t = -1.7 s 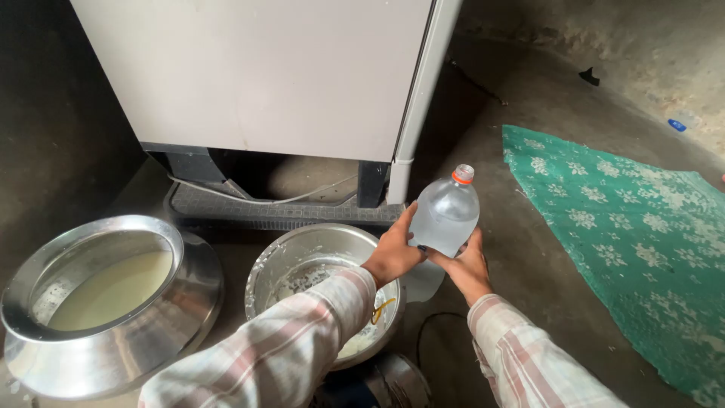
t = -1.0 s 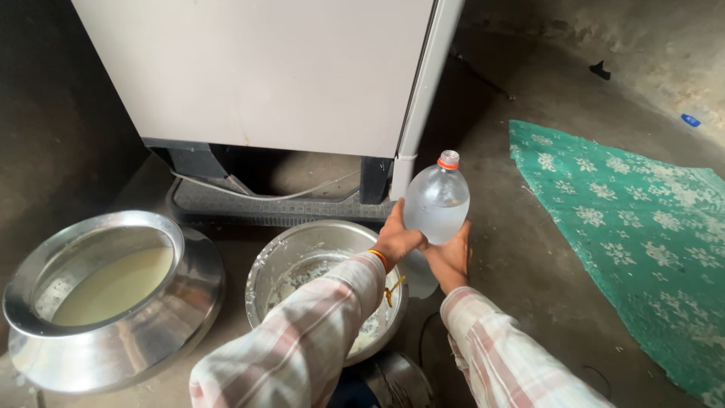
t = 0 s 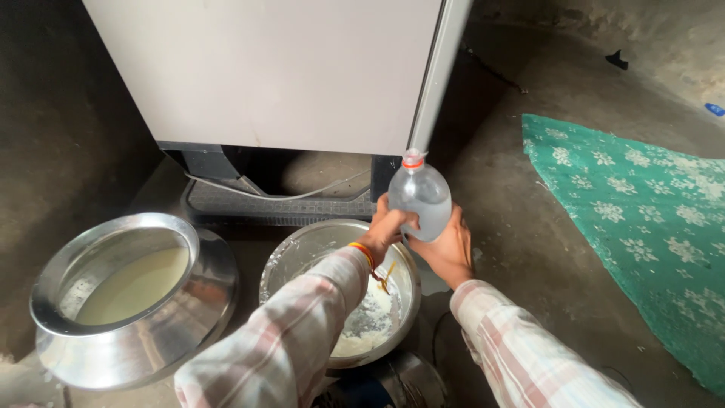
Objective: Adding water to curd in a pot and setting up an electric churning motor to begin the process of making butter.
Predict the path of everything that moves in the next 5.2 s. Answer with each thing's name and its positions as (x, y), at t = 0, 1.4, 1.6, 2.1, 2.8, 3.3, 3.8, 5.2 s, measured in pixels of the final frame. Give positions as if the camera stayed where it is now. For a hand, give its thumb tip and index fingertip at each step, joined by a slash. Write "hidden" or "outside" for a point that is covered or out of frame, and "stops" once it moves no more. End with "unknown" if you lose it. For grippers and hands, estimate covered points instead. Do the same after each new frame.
clear plastic water bottle: (421, 219) (447, 230) (448, 231) (453, 231) (469, 234) (474, 229) (468, 224) (470, 219)
left hand: (414, 220)/(396, 192) (443, 249)/(425, 214) (440, 244)/(430, 213) (446, 237)/(445, 218) (446, 250)/(447, 228) (448, 249)/(450, 226) (440, 247)/(446, 224) (437, 245)/(445, 220)
right hand: (409, 236)/(445, 204) (449, 257)/(459, 204) (454, 258)/(462, 202) (457, 259)/(467, 193) (470, 266)/(460, 205) (476, 261)/(460, 198) (470, 256)/(449, 194) (470, 249)/(445, 193)

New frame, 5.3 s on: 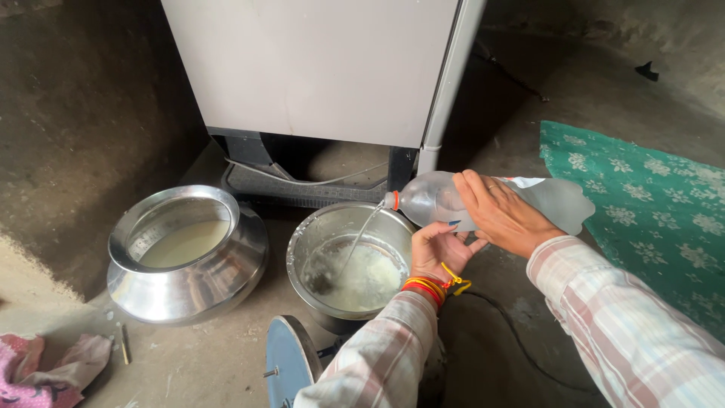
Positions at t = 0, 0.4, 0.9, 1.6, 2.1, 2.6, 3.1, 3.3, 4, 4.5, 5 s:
left hand: (450, 225)/(458, 205) (458, 226)/(467, 206) (460, 223)/(470, 199) (456, 224)/(465, 203) (453, 223)/(462, 201) (451, 222)/(458, 198) (452, 221)/(460, 203) (456, 219)/(462, 199) (465, 209)/(469, 195) (484, 190)/(473, 172) (489, 187)/(471, 161)
right hand: (483, 232)/(457, 174) (492, 230)/(470, 179) (495, 231)/(474, 173) (493, 228)/(470, 171) (490, 228)/(468, 170) (487, 225)/(465, 172) (485, 228)/(466, 173) (484, 232)/(470, 175) (481, 232)/(487, 171) (467, 209)/(514, 168) (456, 200)/(516, 171)

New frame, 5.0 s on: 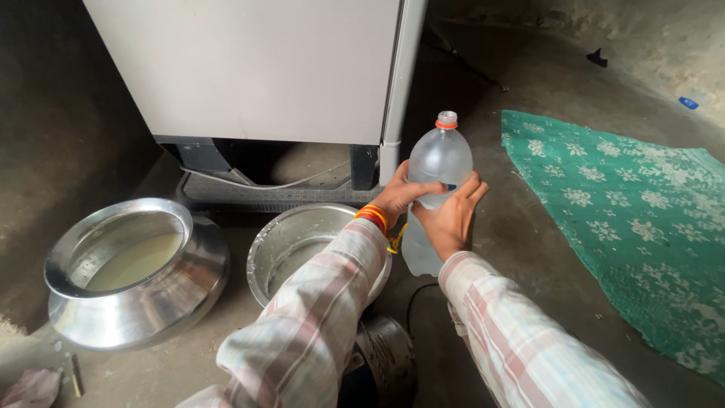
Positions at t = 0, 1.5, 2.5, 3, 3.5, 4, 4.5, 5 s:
clear plastic water bottle: (436, 193) (434, 210) stops
wide open steel pot: (317, 261) (317, 261) (315, 271) (317, 273) (325, 272) (322, 273) (315, 248) (325, 246)
left hand: (441, 189)/(427, 162) (396, 221)/(403, 216) (273, 241)/(266, 247) (267, 284)/(261, 298) (277, 283)/(275, 296) (262, 275)/(260, 287) (215, 310)/(214, 315) (243, 223)/(240, 224)
right hand: (412, 203)/(469, 171) (406, 235)/(415, 224) (383, 240)/(388, 228) (381, 232)/(383, 226) (371, 235)/(374, 228) (387, 235)/(393, 228) (388, 228)/(394, 218) (399, 223)/(407, 215)

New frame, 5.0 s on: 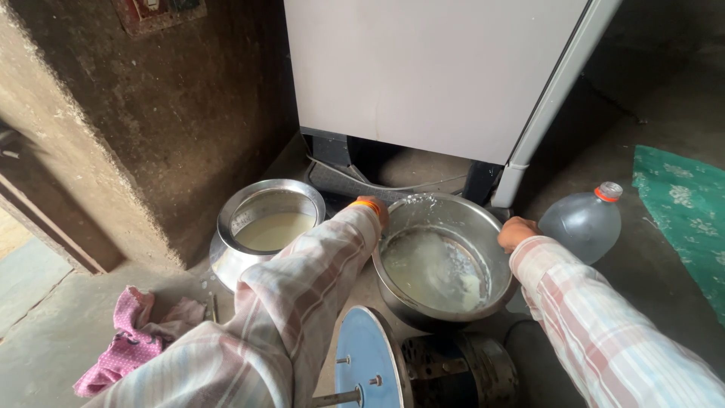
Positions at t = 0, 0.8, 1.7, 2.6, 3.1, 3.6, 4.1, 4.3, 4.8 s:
wide open steel pot: (444, 260) (444, 240) (435, 239) (445, 237) (443, 235) (433, 238) (438, 244) (437, 241) (413, 211)
left hand: (371, 223)/(365, 223) (382, 210)/(375, 203) (372, 214)/(365, 202) (373, 208)/(370, 205) (378, 198)/(372, 194) (376, 228)/(369, 219) (383, 238)/(372, 234) (380, 242)/(371, 239) (361, 256)/(351, 249)
right hand: (507, 249)/(516, 243) (512, 225)/(521, 223) (501, 225)/(506, 221) (512, 224)/(516, 224) (510, 219)/(512, 217) (500, 220)/(500, 215) (493, 191)/(502, 195) (488, 191)/(481, 186) (440, 143)/(431, 137)

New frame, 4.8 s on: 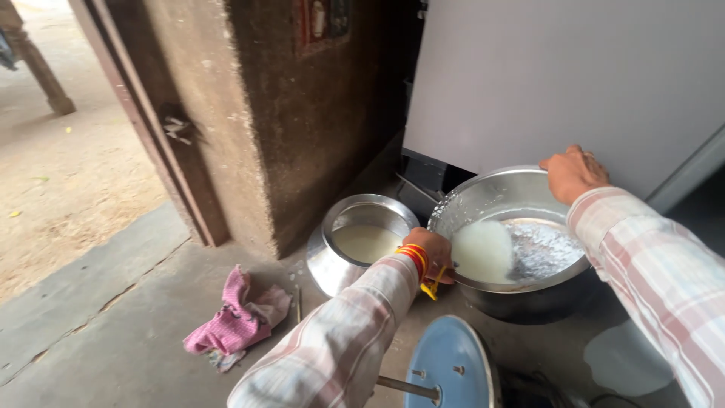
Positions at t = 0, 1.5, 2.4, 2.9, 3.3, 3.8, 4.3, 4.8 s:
wide open steel pot: (515, 240) (437, 198) (435, 186) (424, 164) (430, 174) (439, 186) (510, 240) (522, 261)
left hand: (448, 275)/(437, 265) (411, 255)/(416, 259) (412, 251)/(417, 253) (425, 231)/(438, 230) (426, 244)/(430, 245) (393, 229)/(366, 235) (434, 242)/(409, 233) (456, 233)/(438, 218)
right hand: (554, 173)/(542, 164) (440, 129)/(438, 126) (382, 126)/(385, 124) (341, 138)/(344, 138) (355, 134)/(357, 134) (461, 118)/(455, 105) (566, 176)/(580, 176) (595, 256)/(596, 237)

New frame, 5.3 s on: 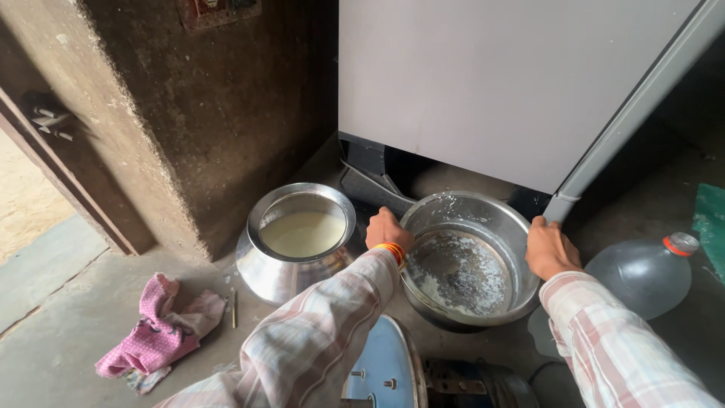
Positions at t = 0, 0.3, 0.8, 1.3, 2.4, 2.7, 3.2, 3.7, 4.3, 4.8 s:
clear plastic water bottle: (621, 286) (621, 286) (621, 286) (621, 286) (621, 286) (621, 286) (634, 278) (636, 281) (621, 279) (627, 273)
wide open steel pot: (468, 260) (475, 267) (477, 267) (484, 267) (513, 277) stops
left hand: (403, 235)/(390, 222) (409, 237)/(400, 226) (415, 237)/(409, 223) (443, 232)/(430, 215) (563, 254)/(555, 217) (617, 279)/(607, 232) (619, 304)/(603, 250) (640, 302)/(608, 245) (634, 302)/(614, 267) (651, 309)/(653, 272)
right hand: (533, 251)/(541, 230) (538, 256)/(547, 237) (543, 266)/(551, 250) (545, 261)/(549, 251) (617, 329)/(623, 332) (650, 359)/(663, 348) (656, 320)/(672, 271) (648, 314)/(666, 270) (640, 309)/(670, 268) (663, 301)/(673, 250)

